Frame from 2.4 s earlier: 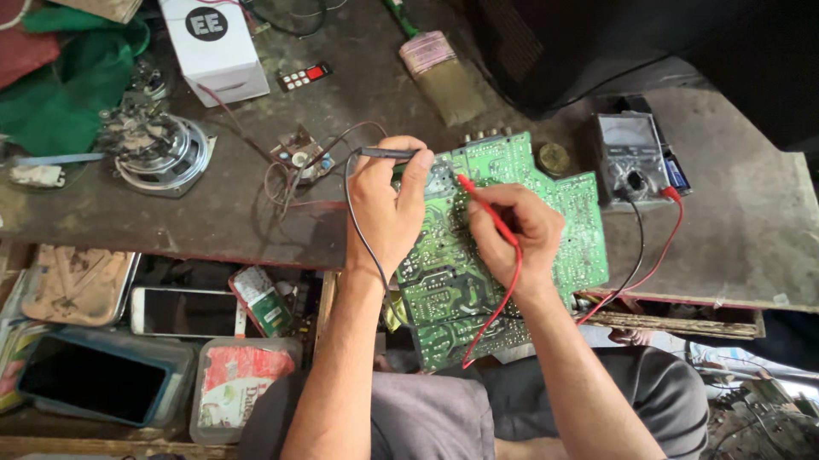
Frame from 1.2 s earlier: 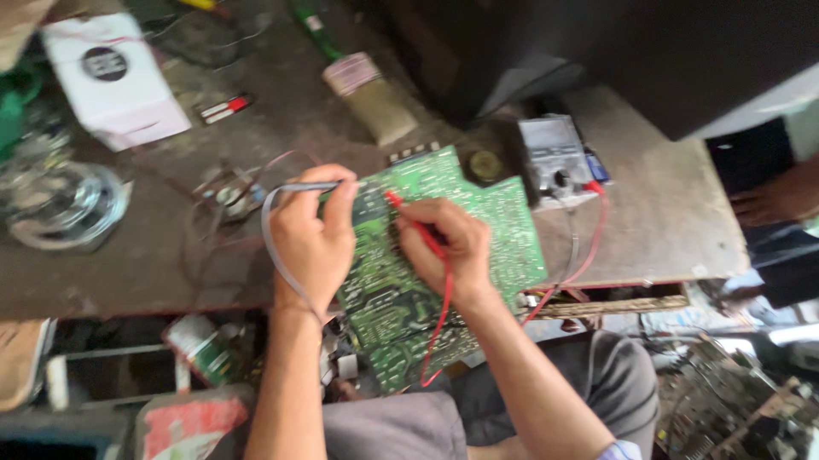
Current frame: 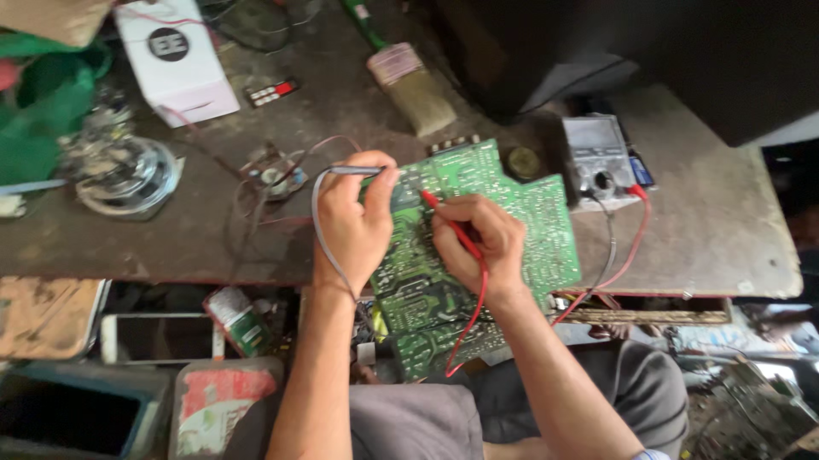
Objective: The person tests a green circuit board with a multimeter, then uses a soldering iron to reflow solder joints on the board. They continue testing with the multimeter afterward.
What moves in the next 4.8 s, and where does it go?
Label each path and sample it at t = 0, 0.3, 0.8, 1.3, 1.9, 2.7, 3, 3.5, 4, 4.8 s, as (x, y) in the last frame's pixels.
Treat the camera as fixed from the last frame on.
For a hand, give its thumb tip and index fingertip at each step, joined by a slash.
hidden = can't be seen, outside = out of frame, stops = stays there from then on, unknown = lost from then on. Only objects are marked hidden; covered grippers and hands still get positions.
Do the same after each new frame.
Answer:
black multimeter probe: (358, 170) (351, 174) (356, 169) (365, 168) (370, 175) (361, 173) (349, 163) (369, 166) (442, 186) hidden
red multimeter probe: (454, 227) (452, 227) (453, 226) (470, 221) (456, 217) (447, 217) (481, 216) (466, 295) (510, 275) (592, 194)
left hand: (393, 168)/(389, 164) (392, 167)/(386, 166) (390, 168)/(384, 165) (396, 174)/(390, 171) (396, 180)/(390, 173) (389, 179)/(387, 172) (365, 169)/(355, 160) (369, 190)/(360, 187) (430, 248)/(440, 238) (356, 200)/(357, 187)
right hand: (443, 217)/(446, 212) (441, 219)/(445, 213) (440, 217)/(443, 213) (453, 210)/(454, 204) (435, 211)/(438, 196) (429, 211)/(430, 196) (457, 209)/(460, 195) (443, 292)/(444, 274) (477, 275)/(478, 242) unknown

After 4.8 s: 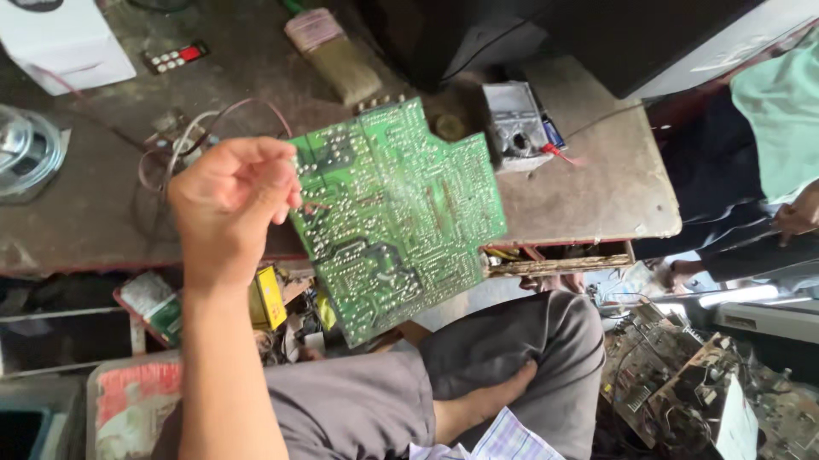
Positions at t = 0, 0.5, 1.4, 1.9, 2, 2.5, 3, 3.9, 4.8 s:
red multimeter probe: (528, 153) (554, 126) (533, 112) stops
green circuit board: (392, 215) (392, 215) (392, 215) (392, 215) (392, 215) (392, 215) (392, 206) (388, 212) (401, 195)
yellow-handled soldering iron: hidden hidden hidden hidden hidden (546, 319) (596, 284) (516, 182) (515, 268)
worn wooden drawer: (561, 264) (561, 264) (570, 236) (562, 255) stops
left hand: (290, 166)/(290, 153) (268, 152)/(263, 141) (164, 141)/(181, 139) outside outside outside (454, 302)/(457, 248) (451, 307)/(435, 265) (270, 157)/(258, 153)

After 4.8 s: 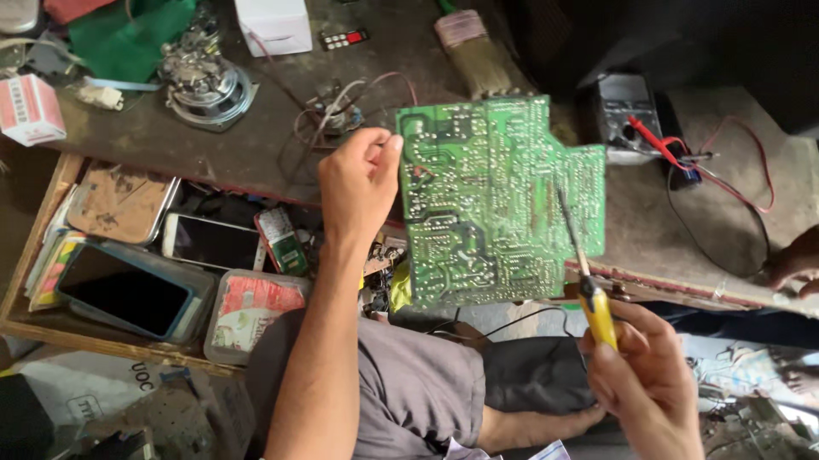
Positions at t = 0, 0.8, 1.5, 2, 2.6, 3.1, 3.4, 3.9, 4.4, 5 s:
green circuit board: (494, 201) (504, 221) stops
yellow-handled soldering iron: (591, 294) (564, 272) (562, 305) (545, 322) (571, 347) (565, 349) (560, 346) (552, 346) (550, 350) (547, 351)
left hand: (395, 139)/(386, 136) (414, 159)/(404, 133) (426, 177)/(408, 123) stops
right hand: (607, 353)/(616, 307) (576, 313)/(585, 280) (581, 343)/(585, 310) (569, 365)/(570, 327) (591, 388)/(595, 353) (586, 389)/(592, 354) (583, 389)/(587, 357) (573, 387)/(576, 355) (569, 383)/(571, 356) (568, 379)/(558, 354)

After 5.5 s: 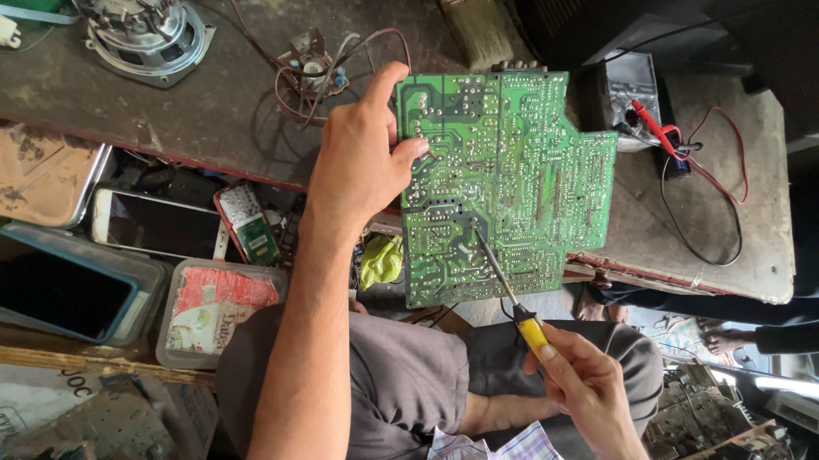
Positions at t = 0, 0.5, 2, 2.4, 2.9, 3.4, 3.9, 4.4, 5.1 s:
yellow-handled soldering iron: (526, 323) (534, 318) (521, 326) (521, 322) (521, 325) (523, 324) (529, 319) (554, 309) (560, 301)
right hand: (548, 351)/(536, 329) (558, 350)/(554, 321) (540, 357)/(539, 328) (540, 354)/(539, 325) (538, 356)/(537, 327) (541, 356)/(538, 326) (548, 350)/(547, 321) (572, 342)/(574, 311) (582, 336)/(581, 302)

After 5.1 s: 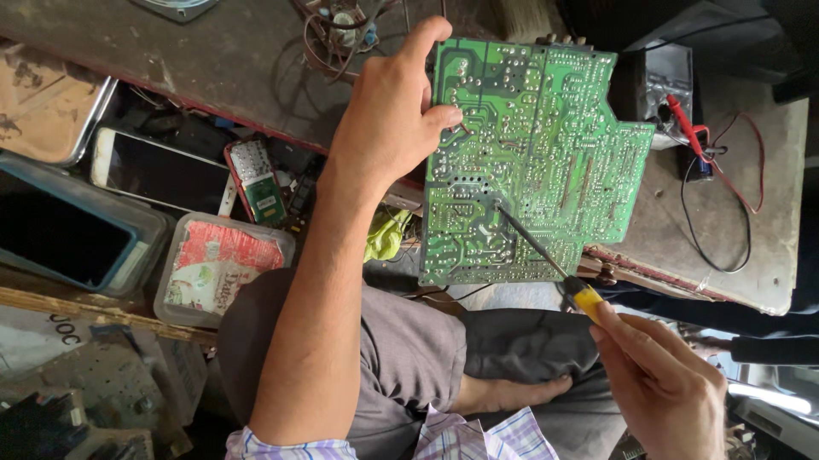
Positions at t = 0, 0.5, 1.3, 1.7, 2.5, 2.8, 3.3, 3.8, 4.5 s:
yellow-handled soldering iron: (581, 295) (577, 287) (556, 291) (548, 274) (524, 281) (523, 281) (523, 282) (609, 298) (553, 278)
left hand: (457, 112)/(447, 32) (460, 113)/(451, 31) (457, 109)/(446, 28) (457, 110)/(443, 27) (457, 107)/(443, 25) (457, 105)/(445, 24) (457, 105)/(446, 26) (458, 109)/(452, 27) (420, 46)/outside
right hand: (599, 333)/(605, 298) (595, 327)/(602, 296) (573, 327)/(580, 295) (563, 311)/(566, 280) (545, 310)/(541, 281) (543, 314)/(541, 284) (543, 314)/(542, 285) (613, 330)/(617, 301) (534, 285)/(552, 274)

